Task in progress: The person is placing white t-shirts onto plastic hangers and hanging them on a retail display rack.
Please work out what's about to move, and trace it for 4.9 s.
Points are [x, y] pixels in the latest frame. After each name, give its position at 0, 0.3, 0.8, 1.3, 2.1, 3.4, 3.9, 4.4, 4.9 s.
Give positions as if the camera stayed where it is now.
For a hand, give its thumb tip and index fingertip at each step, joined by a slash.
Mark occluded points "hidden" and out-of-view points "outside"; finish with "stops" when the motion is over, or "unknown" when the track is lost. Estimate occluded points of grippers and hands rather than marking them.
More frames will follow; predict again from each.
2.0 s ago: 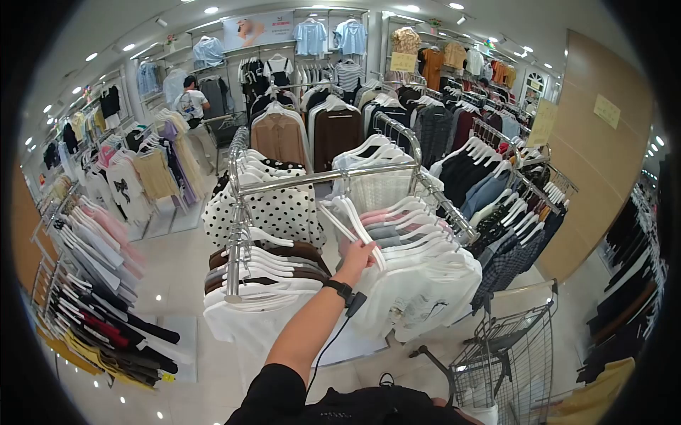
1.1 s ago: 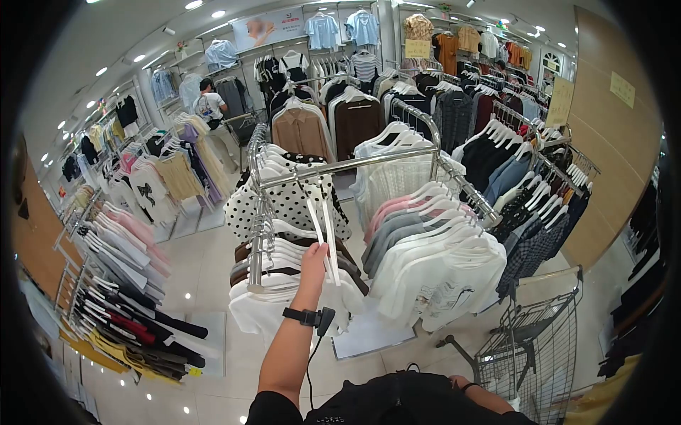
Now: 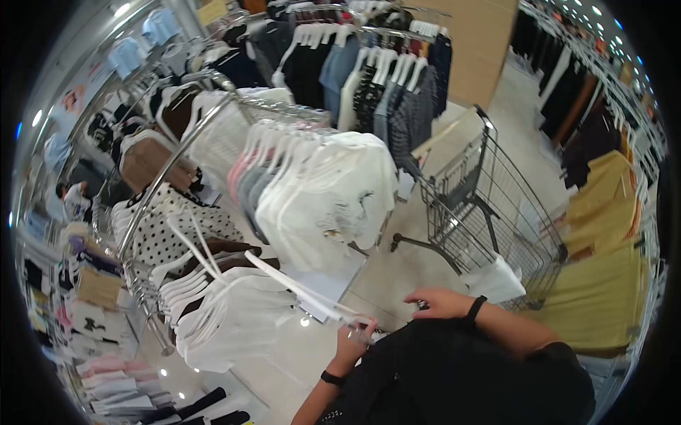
white plastic hanger: [314, 297] [414, 258] [531, 213] [503, 260] [507, 239] [491, 221] [405, 360] [416, 355] [399, 377]
white printed t-shirt: [495, 282] [495, 282] [495, 282] [497, 259] [473, 253] [466, 305] [424, 396] [387, 397] [388, 388]
left hand: [375, 322]/[371, 319] [435, 295]/[431, 292] [505, 251]/[499, 248] [505, 257]/[501, 259] [466, 243]/[470, 249] [477, 366]/[460, 372] outside outside [423, 401]/[412, 395]
right hand: [415, 311]/[409, 298] [444, 288]/[435, 278] [530, 232]/[525, 232] [504, 265]/[503, 269] [507, 248]/[507, 249] [497, 244]/[494, 246] [409, 369]/[410, 371] [415, 377]/[416, 367] [425, 401]/[415, 397]

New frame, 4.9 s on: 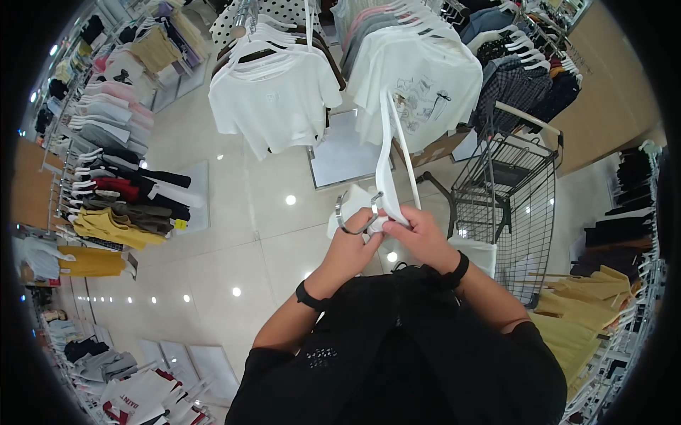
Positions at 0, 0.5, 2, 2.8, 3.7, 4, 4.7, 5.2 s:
white plastic hanger: [392, 170] [446, 199] [492, 162] [342, 218] [441, 267] [462, 261] [389, 226] [332, 231]
white printed t-shirt: [353, 212] [417, 253] [397, 201] [332, 223] [421, 275] [444, 270] [381, 247] [339, 251]
left hand: [382, 230]/[380, 212] [432, 223]/[435, 222] [384, 187]/[397, 183] [297, 203]/[308, 191] [444, 260]/[439, 256] [465, 262]/[458, 256] [372, 238]/[365, 236] [317, 238]/[311, 237]
right hand: [388, 222]/[381, 214] [449, 240]/[444, 231] [490, 184]/[498, 167] [402, 176]/[386, 193] [457, 266]/[454, 269] [475, 257]/[470, 260] [427, 233]/[423, 231] [361, 237]/[364, 236]

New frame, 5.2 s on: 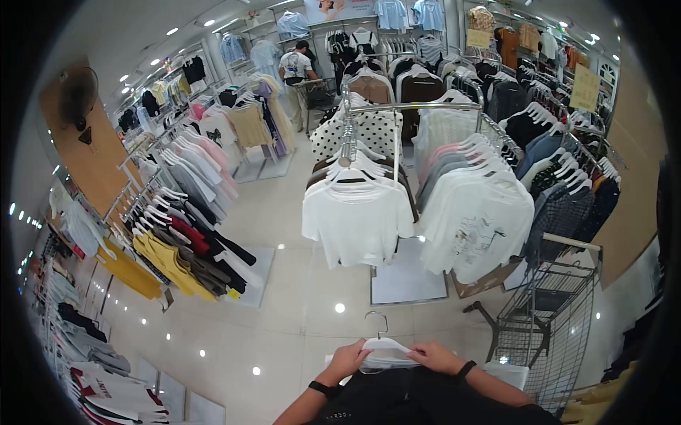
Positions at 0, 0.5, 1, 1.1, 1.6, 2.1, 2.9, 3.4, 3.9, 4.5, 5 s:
white plastic hanger: [385, 344] [433, 280] [479, 180] [469, 166] [412, 138] [411, 143] [411, 143] [411, 143] [411, 143] hidden hidden
white printed t-shirt: [385, 361] [401, 311] [450, 218] [449, 206] [422, 180] [414, 186] stops
white printed t-shirt: [507, 375] [507, 375] [507, 375] [507, 375] [507, 375] [507, 375] [507, 375] [507, 375] [507, 375] [497, 384] [495, 384]
left hand: [372, 347]/[367, 345] [360, 344]/[361, 345] [342, 351]/[340, 354] [348, 329]/[346, 331] [376, 296]/[376, 300] [357, 333]/[357, 332] [348, 305]/[349, 309] [335, 340]/[339, 340] [364, 325]/[365, 329] [402, 347]/[402, 349] [428, 363]/[424, 364]
right hand: [410, 352]/[412, 352] [444, 304]/[444, 306] [471, 188]/[471, 183] [466, 175]/[463, 169] [418, 136]/[413, 137] [417, 170]/[415, 169] [475, 307]/[476, 307] [422, 308]/[423, 310] [469, 373]/[469, 375] [517, 381]/[516, 383] [514, 376]/[512, 380]

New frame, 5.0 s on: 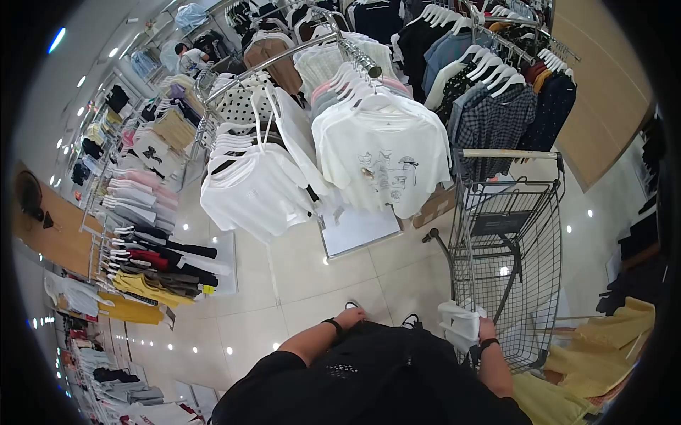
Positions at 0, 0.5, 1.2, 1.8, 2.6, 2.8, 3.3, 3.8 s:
white printed t-shirt: [460, 324] [503, 278] [429, 279] [393, 294] [290, 295] [292, 303] [279, 288] [275, 276]
left hand: [364, 316]/[364, 316] [405, 287]/[405, 292] [420, 317]/[436, 312] [379, 295]/[389, 284] [309, 305]/[309, 304] [285, 295]/[291, 296] [263, 287]/[267, 283] [255, 265]/[259, 269]
right hand: [477, 315]/[478, 318] [504, 278]/[496, 275] [390, 325]/[385, 321] [362, 320]/[353, 315] [321, 300]/[318, 292] [310, 294]/[309, 291] [273, 284]/[274, 282] [271, 279]/[270, 266]

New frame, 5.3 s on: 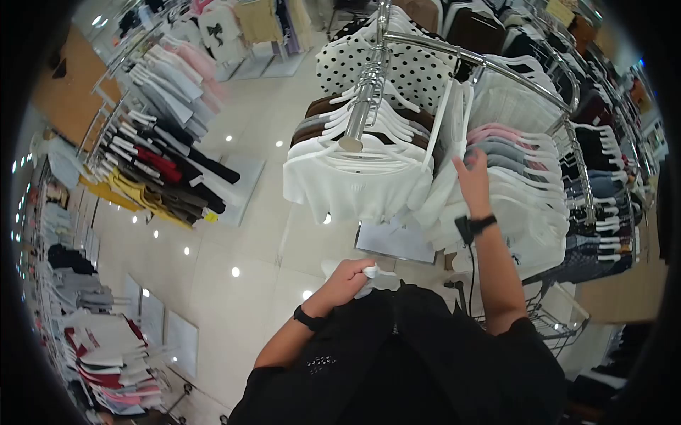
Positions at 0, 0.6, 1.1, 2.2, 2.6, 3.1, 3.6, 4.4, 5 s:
white plastic hanger: [466, 117] [506, 128] [501, 129] [501, 117] hidden hidden hidden hidden hidden
white plastic hanger: [439, 119] [439, 119] [439, 119] [461, 109] [495, 195] [501, 197] [482, 221] [484, 339] [454, 318]
white printed t-shirt: [449, 159] [472, 178] [468, 178] [465, 160] stops
white printed t-shirt: [367, 278] [357, 258] [370, 266] [377, 257] [371, 228] [401, 206] [450, 258] [483, 341] [462, 336]
left hand: [366, 273]/[370, 274] [334, 264]/[337, 266] [346, 263]/[353, 264] [355, 244]/[361, 247] [362, 210]/[374, 209] [401, 183]/[413, 184] [422, 178]/[428, 182] [481, 339]/[480, 332] [436, 316]/[429, 309]
right hand: [457, 159]/[469, 151] [519, 173]/[523, 174] [508, 175]/[512, 179] [444, 146]/[447, 138] [484, 230]/[490, 218] [544, 202]/[510, 202] [529, 224]/[512, 232] [489, 336]/[486, 340] [465, 315]/[464, 317]

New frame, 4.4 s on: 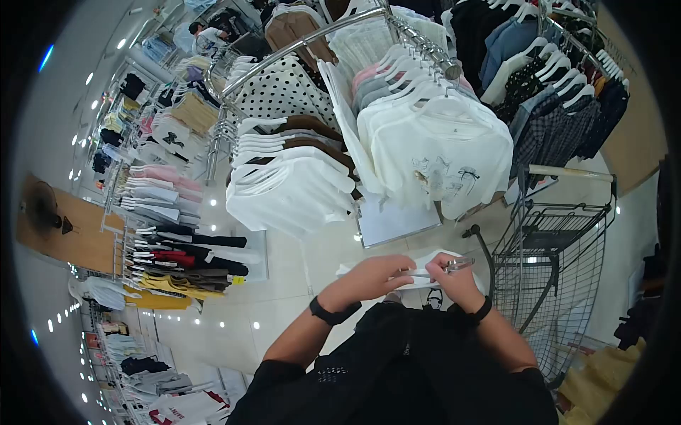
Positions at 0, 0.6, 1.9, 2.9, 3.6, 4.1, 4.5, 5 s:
white plastic hanger: [424, 272] [397, 264] [361, 242] [404, 250] [364, 249] [386, 256] [429, 285] [460, 292]
white printed t-shirt: [420, 274] [411, 278] [375, 230] [394, 238] [370, 232] [374, 240] [432, 267] [461, 283]
white printed t-shirt on hanger: [442, 159] [442, 159] [427, 148] [449, 207] [367, 197] [422, 216] [462, 235] [465, 257]
left hand: [410, 273]/[410, 265] [379, 269]/[374, 265] [338, 248]/[334, 250] [389, 252]/[388, 250] [342, 247]/[337, 245] [366, 257]/[359, 254] [416, 286]/[412, 282] [443, 296]/[435, 293]
right hand: [425, 266]/[431, 272] [388, 255]/[399, 258] [483, 106]/[486, 99] [487, 185]/[486, 176] [415, 188]/[417, 179] [479, 202]/[489, 196] [502, 223]/[508, 221] [500, 229]/[505, 228]

